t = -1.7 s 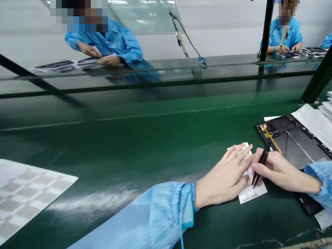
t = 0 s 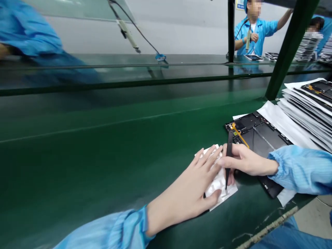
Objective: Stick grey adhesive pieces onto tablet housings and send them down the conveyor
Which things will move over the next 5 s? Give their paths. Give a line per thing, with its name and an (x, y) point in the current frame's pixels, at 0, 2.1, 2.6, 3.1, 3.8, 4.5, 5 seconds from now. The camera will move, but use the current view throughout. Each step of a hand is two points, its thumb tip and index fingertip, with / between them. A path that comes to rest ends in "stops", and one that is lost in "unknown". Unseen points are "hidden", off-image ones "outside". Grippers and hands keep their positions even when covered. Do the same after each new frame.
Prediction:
black tweezers: (229, 158) hidden hidden hidden (298, 173) (290, 193) (293, 188)
black tablet housing on white paper liner: (259, 144) (274, 150) (275, 150) (275, 150) (257, 163) (254, 158) (254, 158)
small white sheet of grey adhesive pieces: (218, 178) (210, 167) stops
left hand: (218, 188)/(230, 154) (243, 121)/(240, 121) (245, 115)/(242, 116) (239, 123)/(241, 129) (217, 139)/(219, 130) (251, 229)/(251, 234) (244, 214)/(251, 216)

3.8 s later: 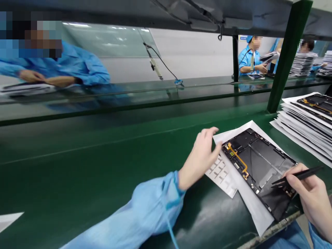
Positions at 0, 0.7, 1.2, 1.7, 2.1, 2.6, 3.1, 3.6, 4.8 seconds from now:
black tweezers: (297, 176) (289, 194) (293, 191) (288, 192) (289, 191) (290, 193) (289, 194) (285, 193) (287, 197)
left hand: (224, 147)/(226, 139) (255, 228)/(256, 236) (248, 213)/(256, 217) (248, 217)/(256, 220) (249, 216)/(257, 218) (249, 217)/(261, 212) (249, 217)/(262, 212) (248, 217)/(263, 211) (250, 209)/(258, 204)
right hand: (286, 176)/(286, 180) (287, 190)/(283, 198) (274, 185)/(279, 199) (271, 185)/(277, 202) (272, 185)/(277, 204) (272, 186)/(276, 206) (272, 188)/(275, 205) (265, 190)/(269, 205) (267, 194)/(272, 211)

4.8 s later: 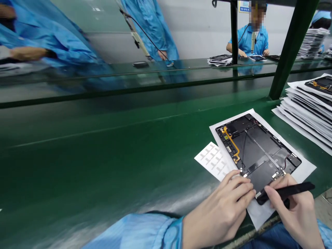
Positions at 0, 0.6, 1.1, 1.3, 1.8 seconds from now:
black tweezers: (288, 191) (286, 189) (285, 185) (282, 179) (276, 180)
left hand: (248, 202)/(257, 197) (249, 203)/(257, 197) (246, 208)/(260, 202) (245, 209)/(259, 203) (245, 209)/(259, 205)
right hand: (267, 187)/(272, 204) (267, 186)/(270, 199) (268, 185)/(269, 195) (268, 184)/(268, 190) (263, 184)/(264, 189)

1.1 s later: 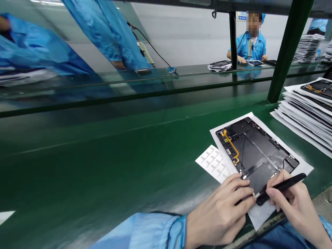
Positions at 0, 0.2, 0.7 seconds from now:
black tweezers: (283, 185) (280, 180) (274, 180)
right hand: (267, 186)/(268, 196) (266, 185)/(266, 191) (262, 184)/(262, 190)

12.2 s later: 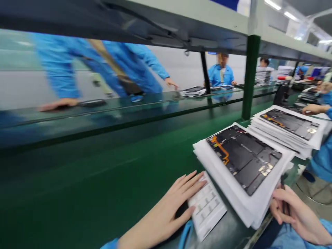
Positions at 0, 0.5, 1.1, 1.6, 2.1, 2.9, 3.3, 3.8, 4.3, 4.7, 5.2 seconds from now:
black tweezers: (284, 196) (277, 189) (274, 182) (192, 201) (188, 211) (190, 215) (192, 214) (194, 213) stops
small white sheet of grey adhesive pieces: (205, 206) (206, 209) (206, 212) (199, 221) (199, 220) (198, 221) (197, 220) (197, 221) (197, 221) (202, 217) (199, 217)
right hand: (268, 192)/(270, 197) (264, 193)/(256, 191) (260, 160)/(257, 191) (178, 228)/(191, 216) (173, 234)/(184, 226) (181, 231)/(188, 231) (184, 229)/(192, 228) (189, 228)/(194, 226) (190, 227)/(193, 227) stops

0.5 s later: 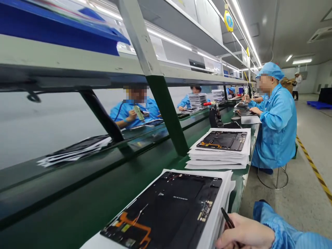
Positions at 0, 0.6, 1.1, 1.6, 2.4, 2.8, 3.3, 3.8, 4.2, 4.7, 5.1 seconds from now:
black tweezers: (229, 223) (192, 243) outside outside outside outside outside outside outside outside outside
right hand: (212, 247)/(209, 247) (162, 233)/outside unknown

